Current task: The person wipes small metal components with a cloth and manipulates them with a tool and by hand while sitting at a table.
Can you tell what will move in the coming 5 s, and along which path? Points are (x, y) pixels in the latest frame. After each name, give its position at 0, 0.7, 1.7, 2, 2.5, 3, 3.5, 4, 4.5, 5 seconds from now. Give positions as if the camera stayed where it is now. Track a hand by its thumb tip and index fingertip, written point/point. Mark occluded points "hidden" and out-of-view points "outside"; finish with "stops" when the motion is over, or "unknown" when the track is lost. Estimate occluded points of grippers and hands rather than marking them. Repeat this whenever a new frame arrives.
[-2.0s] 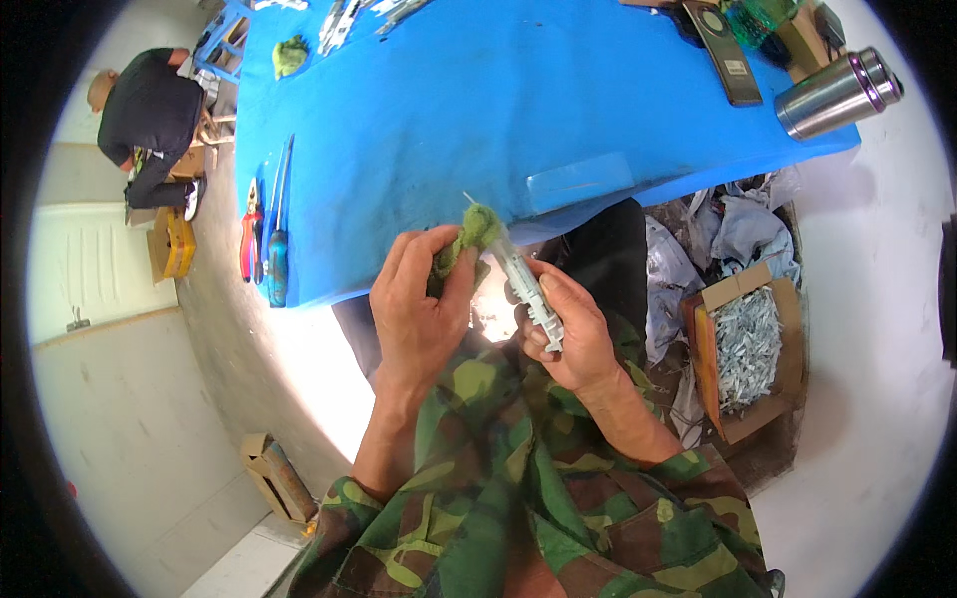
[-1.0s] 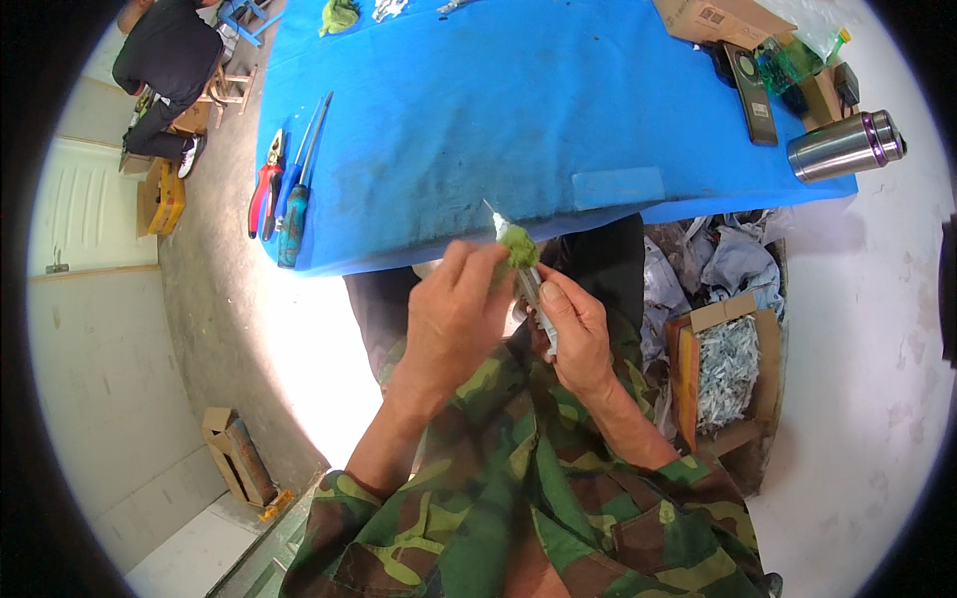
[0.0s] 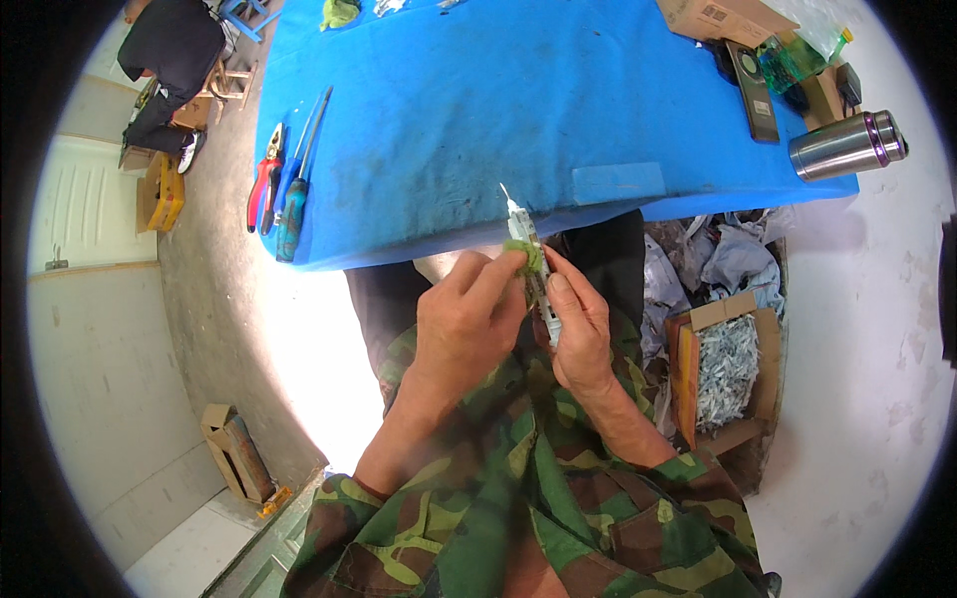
green cloth: (522, 256) (514, 251) (530, 277) (499, 238) (508, 249) (535, 287) (493, 234) (499, 250) (500, 243) (518, 267)
long silver-white component with pointed tip: (535, 274) (532, 275) (524, 262) (526, 279) (526, 277) (526, 265) (523, 281) (526, 263) (523, 275) (517, 254)
left hand: (509, 281)/(519, 256) (502, 282)/(515, 259) (513, 306)/(529, 285) (488, 267)/(500, 246) (496, 280)/(509, 258) (523, 319)/(540, 295) (479, 259)/(489, 239) (485, 280)/(492, 257) (486, 270)/(496, 249) (498, 296)/(517, 274)
right hand: (556, 278)/(534, 251) (554, 276)/(531, 250) (554, 273)/(528, 250) (549, 278)/(524, 257) (550, 277)/(521, 256) (558, 271)/(530, 248) (540, 285)/(518, 258) (525, 295)/(519, 252) (523, 309)/(518, 254) (532, 306)/(523, 245)

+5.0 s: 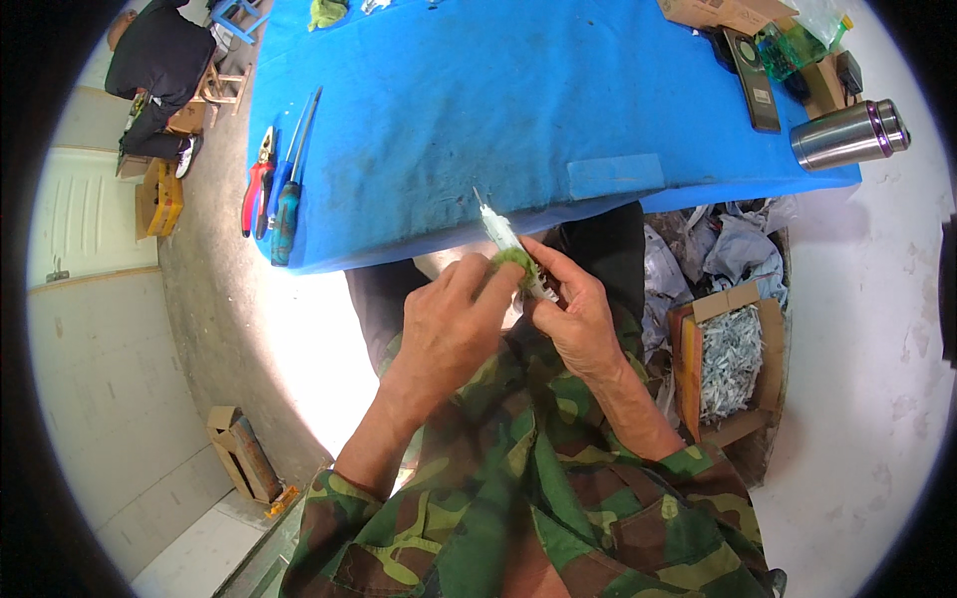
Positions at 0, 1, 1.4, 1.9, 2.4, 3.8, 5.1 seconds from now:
green cloth: (513, 265) (512, 253) (521, 264) (528, 275) (505, 250) (466, 225) (411, 203)
long silver-white component with pointed tip: (513, 251) (524, 262) (514, 244) (517, 250) (524, 268) (523, 269) (542, 217)
left hand: (494, 295)/(512, 272) (495, 285)/(518, 258) (503, 296)/(524, 266) (511, 309)/(533, 279) (492, 284)/(508, 255) (444, 244)/(450, 220) (403, 212)/(394, 191)
right hand: (529, 304)/(518, 242) (530, 296)/(520, 245) (532, 297)/(521, 243) (531, 300)/(521, 244) (527, 303)/(521, 250) (541, 311)/(519, 252) (566, 244)/(547, 201)

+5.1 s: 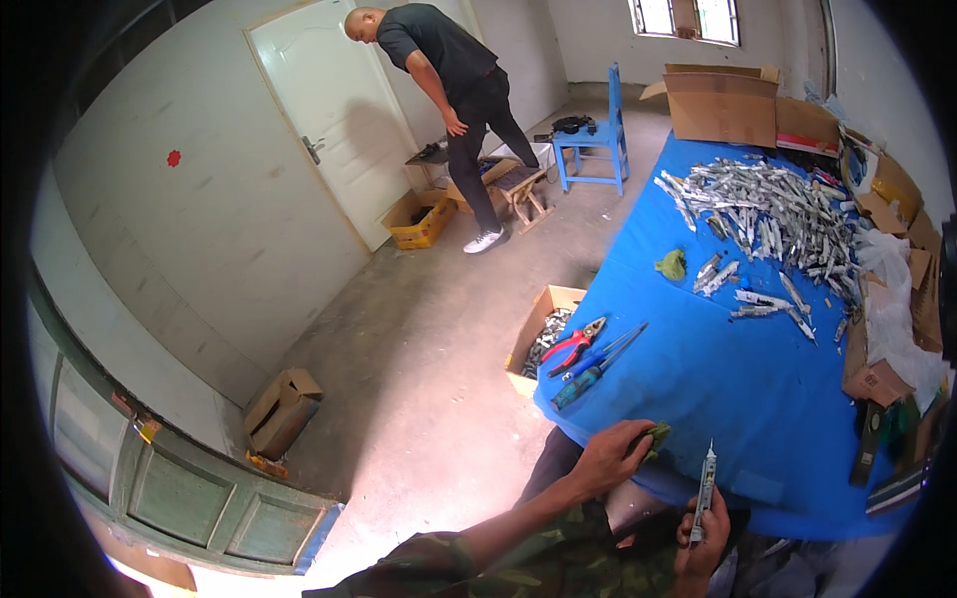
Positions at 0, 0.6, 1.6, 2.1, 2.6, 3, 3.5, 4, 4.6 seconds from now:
green cloth: (655, 438) (668, 407) (657, 403) (658, 404) (655, 407) (648, 406) stops
long silver-white component with pointed tip: (704, 490) (750, 464) (758, 432) (758, 432) (755, 431) stops
left hand: (649, 439)/(651, 424) (662, 407)/(663, 394) (651, 393)/(650, 386) (651, 393)/(650, 387) (646, 395)/(645, 390) stops
right hand: (707, 512)/(711, 483) (740, 483)/(750, 458) (751, 456)/(762, 432) (751, 455)/(763, 431) (747, 457)/(760, 433) stops

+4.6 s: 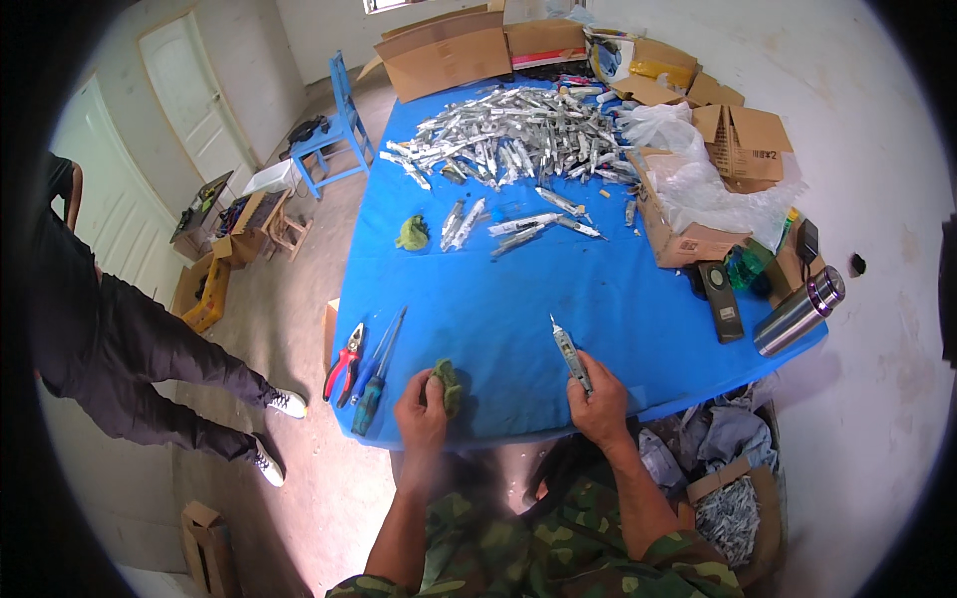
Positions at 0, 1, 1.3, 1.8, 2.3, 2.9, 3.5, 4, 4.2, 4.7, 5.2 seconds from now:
green cloth: (446, 387) (445, 385) (442, 384) (443, 382) (447, 385) (458, 361) (453, 348) (448, 356) (438, 356) (418, 344) (413, 352)
long silver-white component with pointed tip: (570, 356) (580, 276) (573, 175) (578, 166) (578, 297) (581, 324) stops
left hand: (435, 379)/(437, 373) (432, 376)/(435, 371) (430, 376)/(433, 373) (431, 377)/(432, 372) (437, 378)/(439, 372) (444, 364)/(441, 355) (467, 372)/(455, 350) (506, 387)/(499, 369) (483, 380)/(478, 363) (461, 367)/(451, 348) (511, 377)/(502, 355)
right hand: (575, 379)/(579, 353) (583, 296)/(583, 278) (572, 192)/(573, 192) (577, 182)/(577, 179) (586, 315)/(586, 295) (593, 344)/(591, 329) stops

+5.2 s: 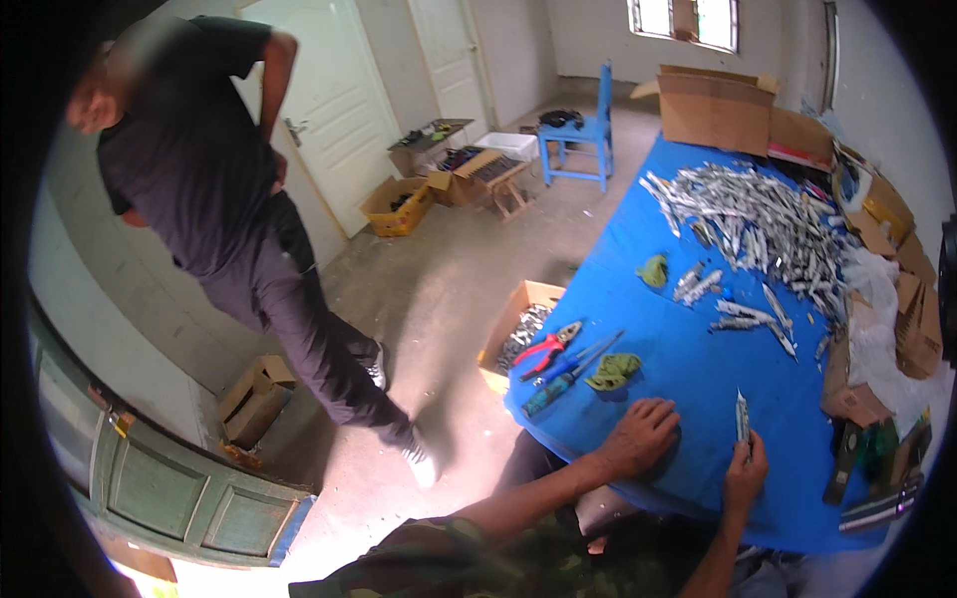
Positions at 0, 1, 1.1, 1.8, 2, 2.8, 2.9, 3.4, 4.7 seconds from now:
long silver-white component with pointed tip: (742, 423) (740, 426) (740, 427) (737, 426) (736, 423) (736, 425) (737, 424) (805, 352) (635, 554)
left hand: (670, 437)/(676, 415) (663, 442)/(671, 421) (662, 442)/(670, 421) (656, 434)/(662, 414) (655, 433)/(661, 413) (655, 433)/(659, 414) (657, 433)/(660, 413) (658, 431)/(662, 411) (619, 539)/(651, 522)
right hand: (744, 444)/(748, 432) (741, 448)/(746, 438) (740, 447)/(746, 437) (736, 444)/(743, 434) (736, 444)/(743, 433) (735, 443)/(740, 433) (736, 443)/(741, 433) (796, 380)/(796, 371) (648, 549)/(625, 541)

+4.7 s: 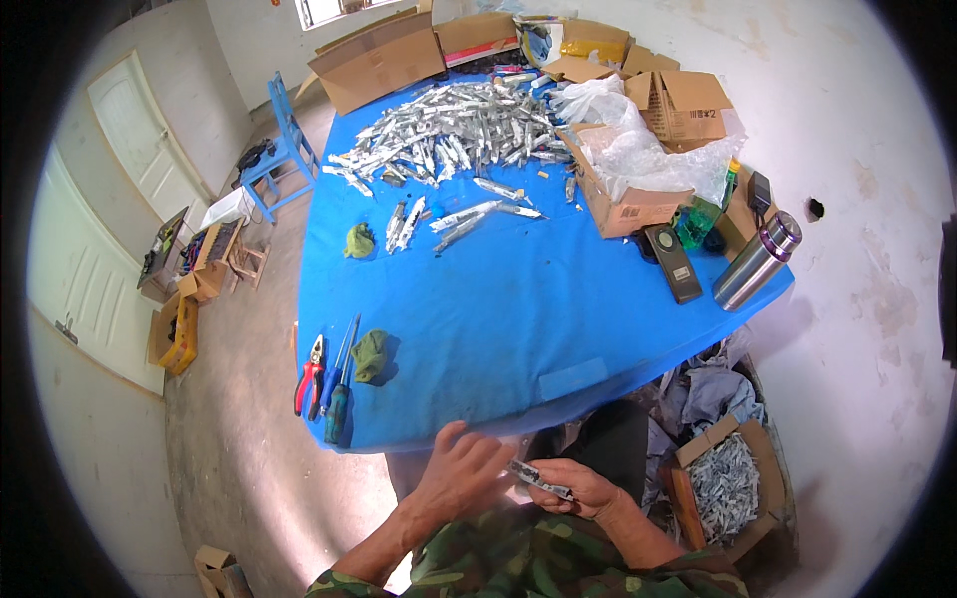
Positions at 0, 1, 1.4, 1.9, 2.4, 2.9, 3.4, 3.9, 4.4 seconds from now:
long silver-white component with pointed tip: (534, 478) (509, 467) (507, 470) (503, 469) (502, 464) (470, 442) (473, 455) (489, 453) (506, 444)
short white plastic end piece: hidden hidden hidden hidden hidden (543, 448) (641, 434) (726, 505) hidden
left hand: (506, 480)/(512, 448) (497, 483)/(489, 459) (497, 486)/(488, 468) (500, 483)/(486, 466) (500, 476)/(484, 468) (474, 451)/(475, 455) (472, 457)/(478, 463) (487, 456)/(489, 463) (503, 448)/(503, 457)
right hand: (539, 467)/(516, 476) (533, 475)/(527, 453) (531, 478)/(527, 450) (525, 477)/(532, 451) (521, 468)/(533, 448) (535, 459)/(537, 443) (634, 439)/(639, 433) (725, 501)/(719, 504) (714, 509)/(713, 510)

